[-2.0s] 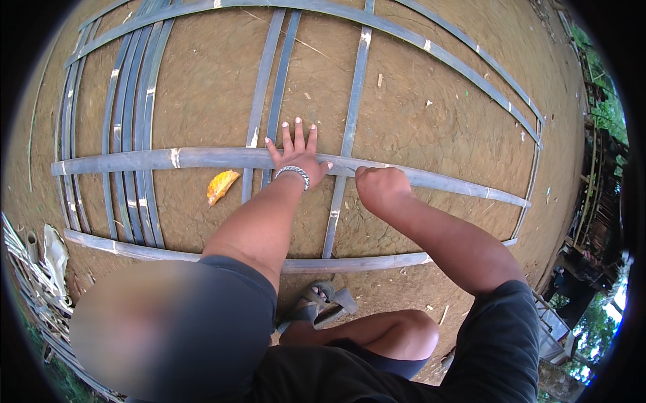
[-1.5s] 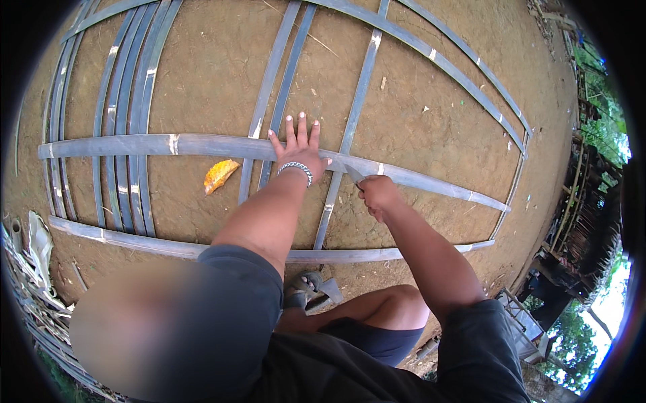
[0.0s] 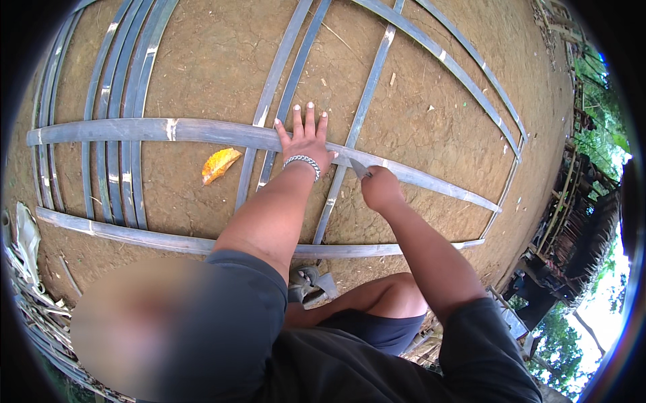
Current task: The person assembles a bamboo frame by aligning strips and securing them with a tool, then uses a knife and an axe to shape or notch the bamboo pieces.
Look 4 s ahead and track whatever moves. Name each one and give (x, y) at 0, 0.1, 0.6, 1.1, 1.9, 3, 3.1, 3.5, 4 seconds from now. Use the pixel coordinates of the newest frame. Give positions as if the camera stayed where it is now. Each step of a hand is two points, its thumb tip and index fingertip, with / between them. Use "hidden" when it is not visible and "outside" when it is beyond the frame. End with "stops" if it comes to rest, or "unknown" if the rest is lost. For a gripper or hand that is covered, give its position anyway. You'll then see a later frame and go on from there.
small knife with black handle: (360, 170) (353, 162) (364, 173) (365, 172) hidden (374, 209) stops
right hand: (366, 181)/(365, 181) (368, 181)/(368, 176) (372, 181)/(371, 181) (370, 170)/(367, 177) (360, 180)/(360, 175) (366, 176)/(365, 155) (369, 174)/(367, 153) (375, 165)/(373, 147) (381, 156)/(388, 136)

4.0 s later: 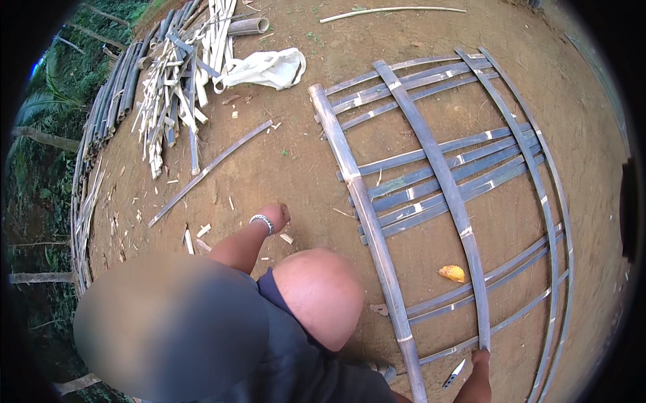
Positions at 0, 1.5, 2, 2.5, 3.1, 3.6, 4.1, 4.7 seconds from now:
white cloth bag: (264, 70) (279, 133) (309, 193) (308, 189) (307, 190) (303, 188) (292, 173) (286, 160)
left hand: (288, 217)/(283, 217) (293, 169)/(300, 166) (311, 207)/(315, 201) (319, 178)/(320, 179) (320, 181)/(321, 177) (314, 167)/(318, 165) (289, 150)/(289, 151) (262, 139)/(261, 139)
right hand: (473, 353)/(486, 346) (439, 318)/(454, 305) (432, 308)/(445, 295) (425, 331)/(439, 319) (419, 323)/(434, 311) (429, 349)/(444, 339) (436, 393)/(449, 388) outside

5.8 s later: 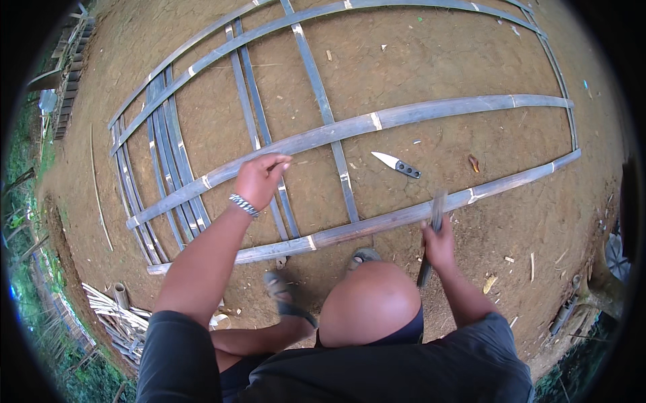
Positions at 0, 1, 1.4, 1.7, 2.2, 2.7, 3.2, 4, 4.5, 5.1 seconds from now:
axe with wooden handle: (433, 234) (397, 100) (396, 100) (390, 132) (358, 148) (356, 145) (350, 146) (370, 140) (357, 145) (362, 152)
left hand: (285, 167)/(285, 161) (330, 134)/(328, 133) (331, 135)/(330, 132) (330, 135)/(328, 133) (334, 135)/(332, 134) (335, 136)/(332, 135) (335, 135)/(332, 135) (324, 128)/(318, 111) (319, 127)/(309, 108) unknown
right hand: (422, 224)/(429, 225) (381, 116)/(410, 108) (382, 116)/(409, 107) (378, 132)/(388, 130) (352, 162)/(363, 146) (352, 159)/(361, 139) (354, 162)/(361, 141) (369, 157)/(380, 143) (348, 158)/(361, 147) (350, 159)/(362, 141)

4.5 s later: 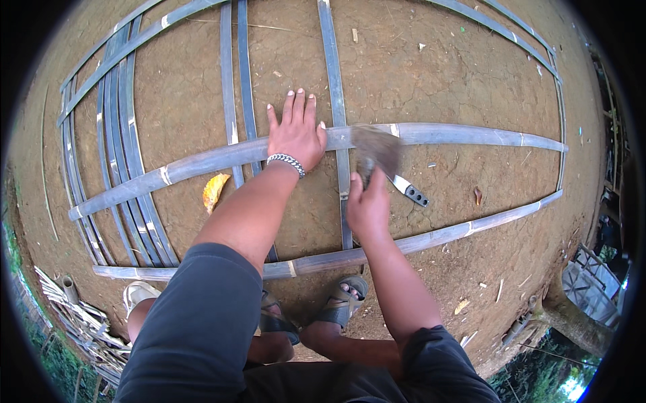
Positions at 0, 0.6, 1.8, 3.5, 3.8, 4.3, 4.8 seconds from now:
axe with wooden handle: (371, 163) (382, 177) (368, 148) (376, 145) (375, 153) (385, 156) (366, 116)
right hand: (354, 175)/(369, 162) (359, 179)/(378, 159) (357, 169)/(369, 154) (392, 137)/(380, 132) (390, 144)/(381, 141) (385, 174)/(388, 147) (380, 140)/(379, 114)

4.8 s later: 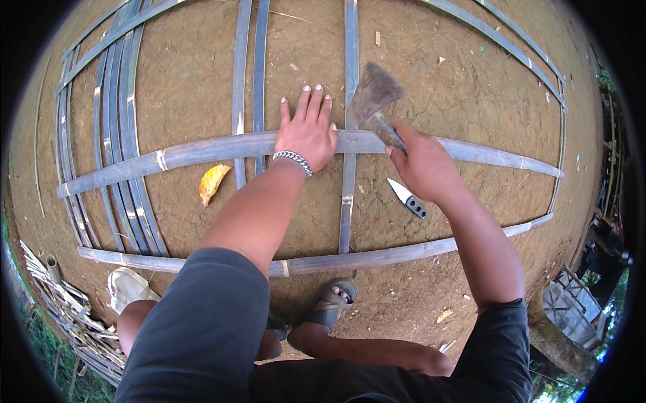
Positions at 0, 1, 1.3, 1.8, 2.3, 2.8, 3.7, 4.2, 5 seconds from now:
axe with wooden handle: (383, 124) (385, 167) (427, 169) (371, 163) (366, 165) (453, 257) (422, 290) stops
white cloth bag: (129, 289) (129, 289) (129, 289) (129, 289) (129, 289) (129, 289) (129, 289) (129, 289) (144, 294)
left hand: (328, 126)/(324, 97) (331, 126)/(327, 97) (328, 127)/(325, 97) (330, 126)/(327, 97) (329, 125)/(327, 96) (326, 124)/(325, 94) (185, 192)/(178, 160) (186, 303)/(185, 299) (150, 281)/(145, 283)
right hand: (394, 151)/(395, 124) (379, 183)/(389, 166) (387, 176)/(396, 168) (369, 180)/(380, 165) (366, 181)/(378, 151) (441, 262)/(455, 246) (409, 284)/(420, 282) (381, 204)/(387, 189) (330, 227)/(334, 209)

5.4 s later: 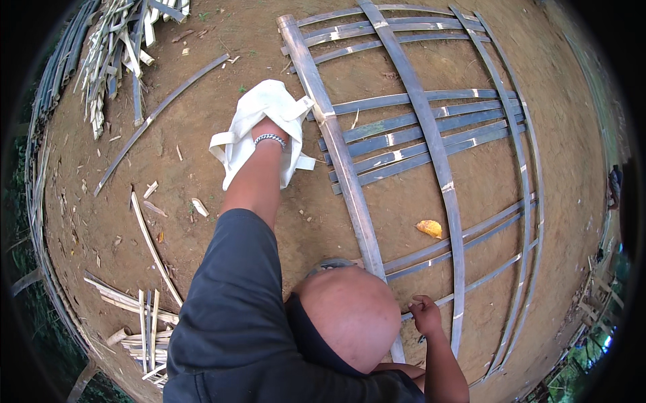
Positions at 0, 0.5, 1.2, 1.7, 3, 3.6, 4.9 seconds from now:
small knife with black handle: (422, 338) (422, 338) (422, 338) (422, 338) hidden hidden (485, 336)
axe with wooden handle: (352, 372) (352, 372) (352, 372) (346, 366) (429, 351) outside (476, 323)
white cloth bag: (264, 131) (263, 127) (260, 127) hidden (295, 147) (295, 147) hidden
left hand: (285, 119)/(279, 114) (279, 113)/(275, 109) (261, 117)/(257, 116) (333, 122)/(328, 123) (288, 211)/(283, 214) (252, 226)/(249, 234) (524, 217)/(523, 215)
right hand: (409, 305)/(414, 300) (402, 314)/(407, 311) (401, 360)/(397, 365) (336, 357)/(326, 363) (412, 356)/(414, 357) outside (473, 335)/(476, 337)

